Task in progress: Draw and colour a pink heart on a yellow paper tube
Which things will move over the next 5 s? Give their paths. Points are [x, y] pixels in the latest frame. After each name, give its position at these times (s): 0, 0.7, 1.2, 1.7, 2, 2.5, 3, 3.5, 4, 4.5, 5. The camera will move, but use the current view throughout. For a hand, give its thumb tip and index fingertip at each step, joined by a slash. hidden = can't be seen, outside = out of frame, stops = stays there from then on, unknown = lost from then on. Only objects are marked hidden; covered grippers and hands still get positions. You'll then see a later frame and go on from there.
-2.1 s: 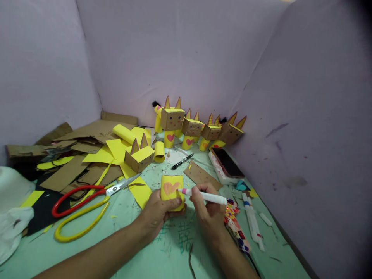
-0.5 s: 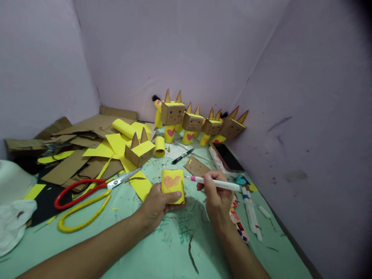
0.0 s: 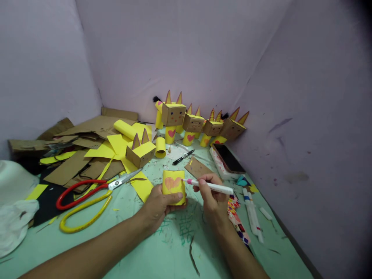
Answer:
yellow paper tube with pink heart: [174, 188] [173, 187] [176, 188] [175, 177] [186, 180] stops
white marker with pink tip: [209, 186] [207, 188] [215, 186] [204, 180] [199, 182] [184, 167] [155, 153] [172, 153] [158, 128] [181, 126] [210, 123]
large lemon-yellow paper sheet: [133, 140] [133, 140] [133, 140] [133, 140] [133, 140] [133, 143] [132, 138] [128, 112] [110, 69] [157, 74] [210, 79]
faceless cardboard head with pointed ears: [141, 153] [141, 153] [141, 153] [141, 153] [141, 153] [141, 153] [141, 154] [162, 165] stops
left hand: [187, 194]/[184, 186] [186, 194]/[184, 188] [186, 197]/[182, 188] [180, 192]/[177, 175] [111, 156]/[113, 145] [103, 141]/[112, 137] [90, 127]/[100, 126] [84, 120]/[92, 123] [80, 109]/[80, 109] [103, 139]/[109, 126] [102, 136]/[106, 131]
right hand: [201, 179]/[199, 183] [199, 181]/[198, 189] [206, 179]/[200, 183] [190, 180]/[198, 166] [185, 180]/[193, 168] [166, 170]/[175, 155] [147, 157]/[150, 147] [164, 157]/[165, 149] [141, 118]/[146, 122] unknown

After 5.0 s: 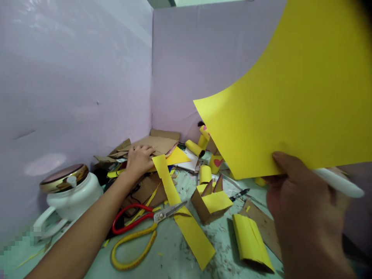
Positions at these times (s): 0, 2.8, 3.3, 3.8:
large lemon-yellow paper sheet: [296, 109] hidden hidden [337, 174]
golden-yellow paper sheet: [177, 157] [180, 152] [175, 142] [179, 150]
left hand: [153, 157]/[157, 152] [177, 163]/[174, 159] [173, 151]/[169, 149] [175, 156]/[172, 155]

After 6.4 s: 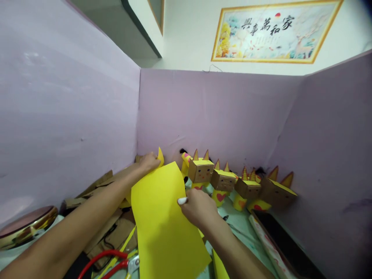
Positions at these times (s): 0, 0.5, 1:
white marker with pink tip: [183, 201] [188, 198] [209, 180]
large lemon-yellow paper sheet: [166, 225] [170, 225] [155, 237]
golden-yellow paper sheet: [160, 158] [147, 158] [174, 157]
left hand: [163, 162]/[161, 159] [158, 135]/[151, 140] [162, 193]/[173, 192]
right hand: [185, 203]/[186, 205] [190, 201]/[190, 203] [196, 171]/[188, 178]

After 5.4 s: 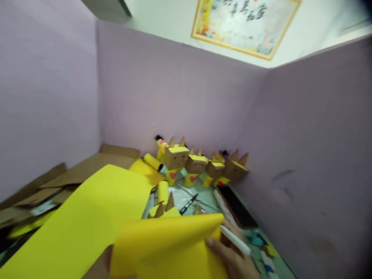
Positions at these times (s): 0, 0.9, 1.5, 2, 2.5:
white marker with pink tip: [234, 239] [262, 247] [252, 241] [253, 246] [256, 250]
golden-yellow paper sheet: [170, 248] [195, 223] [191, 223] [186, 261] outside
right hand: [210, 241]/[207, 211] [237, 227]/[221, 211] [230, 223]/[217, 211] [227, 236]/[219, 230] [232, 249]/[226, 241]

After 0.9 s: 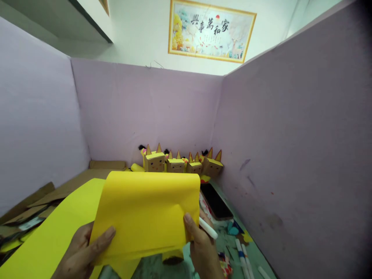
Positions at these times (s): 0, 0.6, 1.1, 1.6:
white marker with pink tip: [207, 227] [202, 224] [199, 228] [198, 229]
golden-yellow paper sheet: [148, 215] [150, 217] [141, 248] [135, 271]
left hand: [120, 228]/[121, 238] [132, 224]/[132, 220] [97, 220]/[114, 200] [132, 254]/[141, 238]
right hand: [186, 214]/[181, 205] [183, 212]/[179, 205] [177, 222]/[176, 220] [176, 231]/[179, 227]

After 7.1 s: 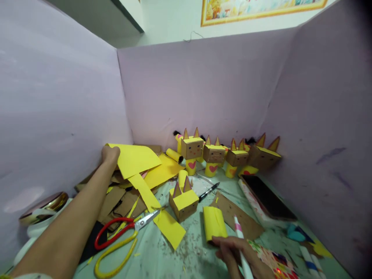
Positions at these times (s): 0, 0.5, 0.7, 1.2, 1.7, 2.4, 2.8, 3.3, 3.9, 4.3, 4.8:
yellow paper tube with pink heart: [214, 225] [214, 225] [214, 225] [211, 218] [200, 232] [190, 241] [198, 255] [195, 245] [194, 243] [195, 245] [203, 261]
white marker with pink tip: hidden [259, 261] [255, 252] [226, 222] [227, 244] [233, 241] [225, 245] outside outside [294, 261] [220, 230]
colourful patterned glue gun: [276, 263] [276, 263] [276, 263] [276, 263] [276, 263] [276, 263] [276, 263] [273, 265] [265, 245] [259, 236] [265, 246]

